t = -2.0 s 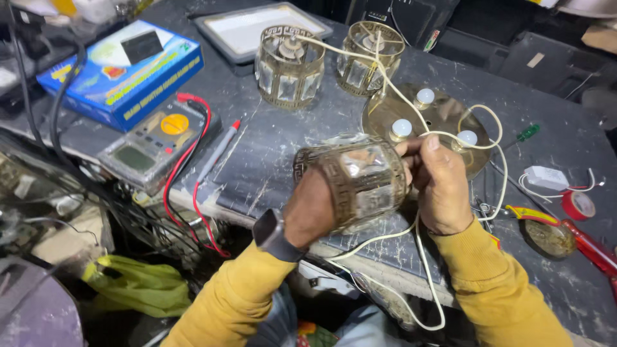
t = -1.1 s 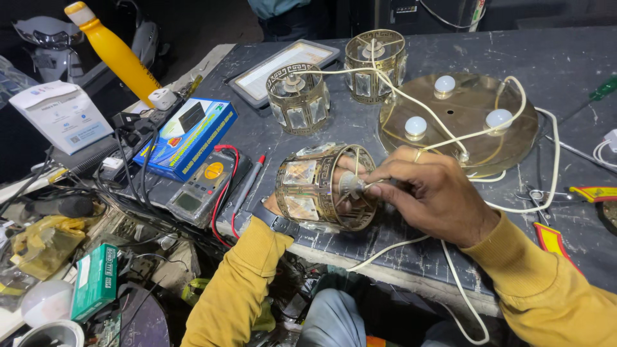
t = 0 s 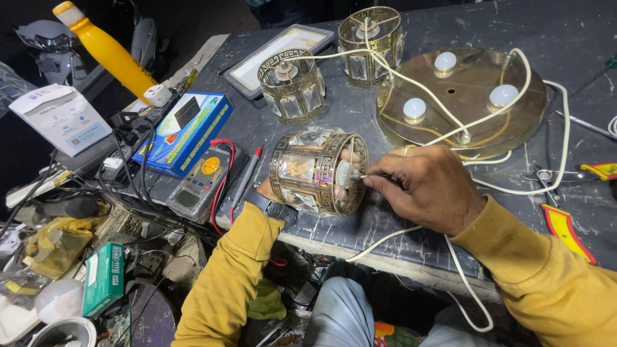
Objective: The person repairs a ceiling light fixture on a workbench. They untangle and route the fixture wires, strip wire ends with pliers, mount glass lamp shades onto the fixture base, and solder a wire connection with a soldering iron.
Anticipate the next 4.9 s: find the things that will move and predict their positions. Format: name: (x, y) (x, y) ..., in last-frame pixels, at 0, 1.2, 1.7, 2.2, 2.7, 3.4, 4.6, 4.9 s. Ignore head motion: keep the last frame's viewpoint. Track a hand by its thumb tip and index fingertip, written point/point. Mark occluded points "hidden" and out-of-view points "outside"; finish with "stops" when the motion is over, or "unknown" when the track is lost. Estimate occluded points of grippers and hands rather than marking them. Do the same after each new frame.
brass and glass lamp shade: (318, 173) (328, 173) (368, 162) (372, 155) (378, 152) (380, 149) (376, 152) (383, 166)
white electrical cord: (451, 251) (425, 262) stops
left hand: (326, 167)/(346, 147) (335, 158)/(357, 140) (273, 108)/(293, 108) (365, 198)/(317, 123) (372, 191)/(318, 126) (373, 205)/(294, 173) (394, 190)/(405, 180) (406, 197)/(417, 197)
right hand: (368, 183)/(373, 179) (373, 164)/(379, 121) (407, 151)/(401, 117) (396, 161)/(388, 121) (391, 159)/(395, 117) (395, 160)/(396, 120) (408, 162)/(407, 132) (409, 157)/(402, 137)

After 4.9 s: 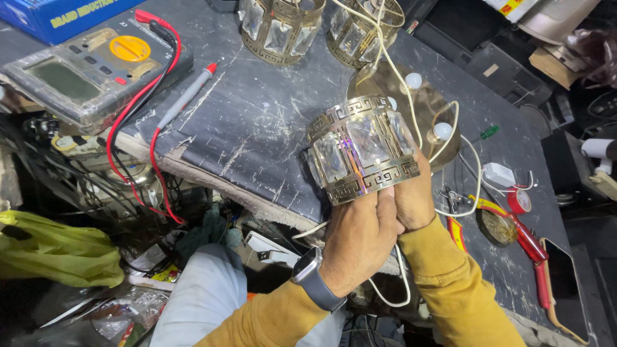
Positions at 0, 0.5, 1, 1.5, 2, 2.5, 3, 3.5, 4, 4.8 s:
brass and glass lamp shade: (363, 149) (358, 146) (364, 145) (358, 150) (344, 171) (310, 156) (284, 148) (288, 153) (291, 154) (295, 158)
white electrical cord: (401, 265) (401, 265) (403, 251) (401, 266) (404, 271) (411, 298) (401, 257) (402, 271) (386, 248) (378, 246)
left hand: (394, 186)/(391, 187) (402, 229)/(372, 180) (355, 107)/(327, 60) (346, 116)/(354, 125) (341, 169)/(353, 154) (296, 167)/(311, 135) (290, 190)/(316, 143) (298, 191)/(323, 146) (302, 192)/(329, 150) (300, 197)/(330, 161)
right hand: (384, 150)/(380, 129) (383, 161)/(411, 118) (402, 173)/(425, 150) (358, 196)/(365, 177) (361, 200)/(362, 169) (363, 206)/(381, 175) (393, 195)/(392, 186) (378, 186)/(376, 179) (362, 169)/(359, 178) (361, 168)/(358, 184)

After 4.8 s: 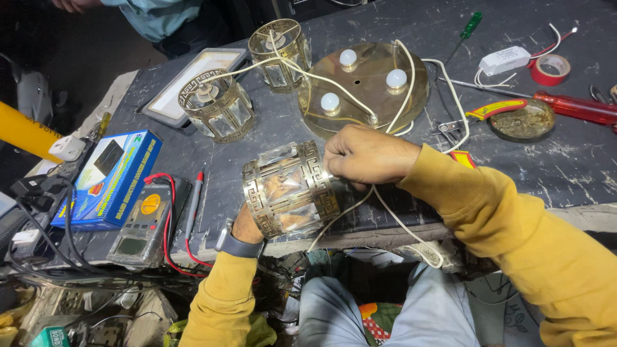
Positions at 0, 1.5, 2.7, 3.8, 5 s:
brass and glass lamp shade: (290, 189) (316, 138) (352, 111) (346, 114) (346, 114)
small round LED board: hidden (308, 184) (340, 167) (358, 168) (361, 156)
white electrical cord: (393, 216) (384, 202) stops
left hand: (314, 214)/(313, 173) (323, 176)/(309, 178) (357, 166)/(340, 169) (342, 167)/(352, 161) (352, 156)/(350, 146)
right hand: (329, 166)/(339, 179) (340, 175)/(333, 86) (377, 125)/(383, 59) (372, 163)/(364, 155) (374, 166)/(373, 179)

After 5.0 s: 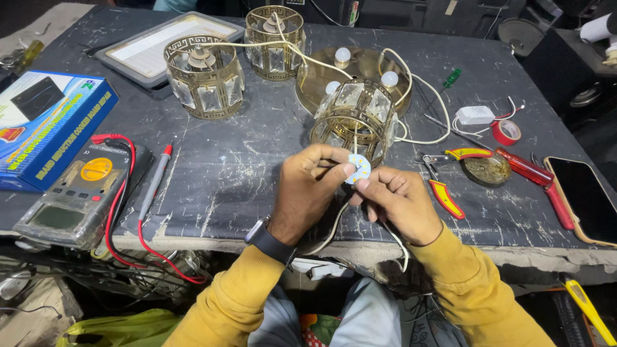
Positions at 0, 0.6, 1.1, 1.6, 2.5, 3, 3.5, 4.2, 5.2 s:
small round LED board: (357, 169) (343, 175) (340, 176) (342, 176) stops
yellow soldering iron: (589, 308) hidden hidden hidden outside (565, 200) (457, 210) (449, 204) (445, 212)
left hand: (350, 167)/(349, 157) (331, 182)/(341, 174) (335, 186)/(341, 180) (339, 198)/(343, 182) (334, 203)/(348, 187) (336, 195)/(343, 187) (332, 197)/(345, 185) (326, 199)/(345, 185) (336, 199)/(346, 182)
right hand: (366, 181)/(360, 194) (456, 181)/(418, 119) (371, 238)/(372, 206) (543, 263)/(530, 254) (605, 166)/(607, 181) (590, 216)/(571, 220) (444, 207)/(448, 201) (437, 200)/(438, 197) (427, 209)/(431, 206)

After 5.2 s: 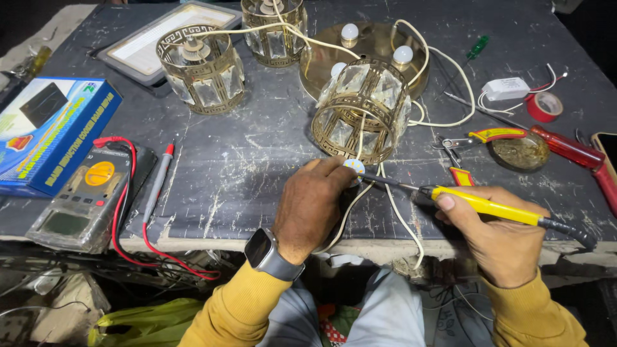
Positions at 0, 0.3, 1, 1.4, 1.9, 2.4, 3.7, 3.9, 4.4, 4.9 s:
left hand: (344, 190)/(354, 172) (351, 193)/(355, 174) (344, 192)/(353, 180) (343, 183)/(343, 154) (343, 182)/(352, 162) (337, 184)/(351, 163) (345, 185)/(359, 158) stops
right hand: (447, 197)/(451, 193) (445, 201)/(447, 194) (464, 196)/(464, 192) (455, 193)/(457, 189) (443, 208)/(454, 195) (455, 193)/(457, 189) (456, 189)/(458, 187) (456, 188)/(457, 186) (450, 197)/(454, 192) (452, 193)/(456, 189)

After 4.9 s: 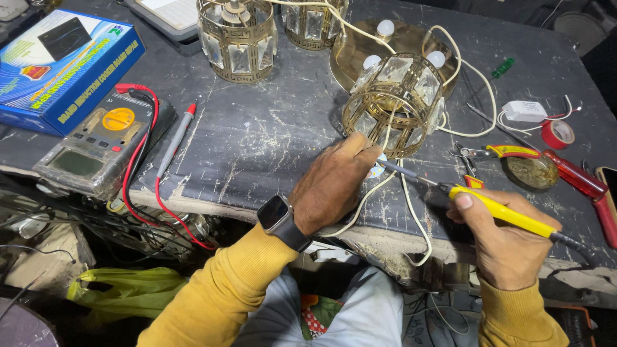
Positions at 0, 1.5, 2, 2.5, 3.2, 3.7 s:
yellow soldering iron: (482, 204) (503, 206) (491, 198) (482, 204) (484, 204) (499, 190)
left hand: (357, 173)/(381, 148) (354, 175)/(389, 154) (372, 174)/(381, 153) (368, 173)/(375, 153) (364, 170)/(376, 154) (375, 170)/(380, 161)
right hand: (463, 198)/(466, 196) (492, 194)/(484, 204) (478, 187)/(476, 189) (461, 201)/(466, 192) (463, 199)/(469, 193) (478, 184)/(479, 193)

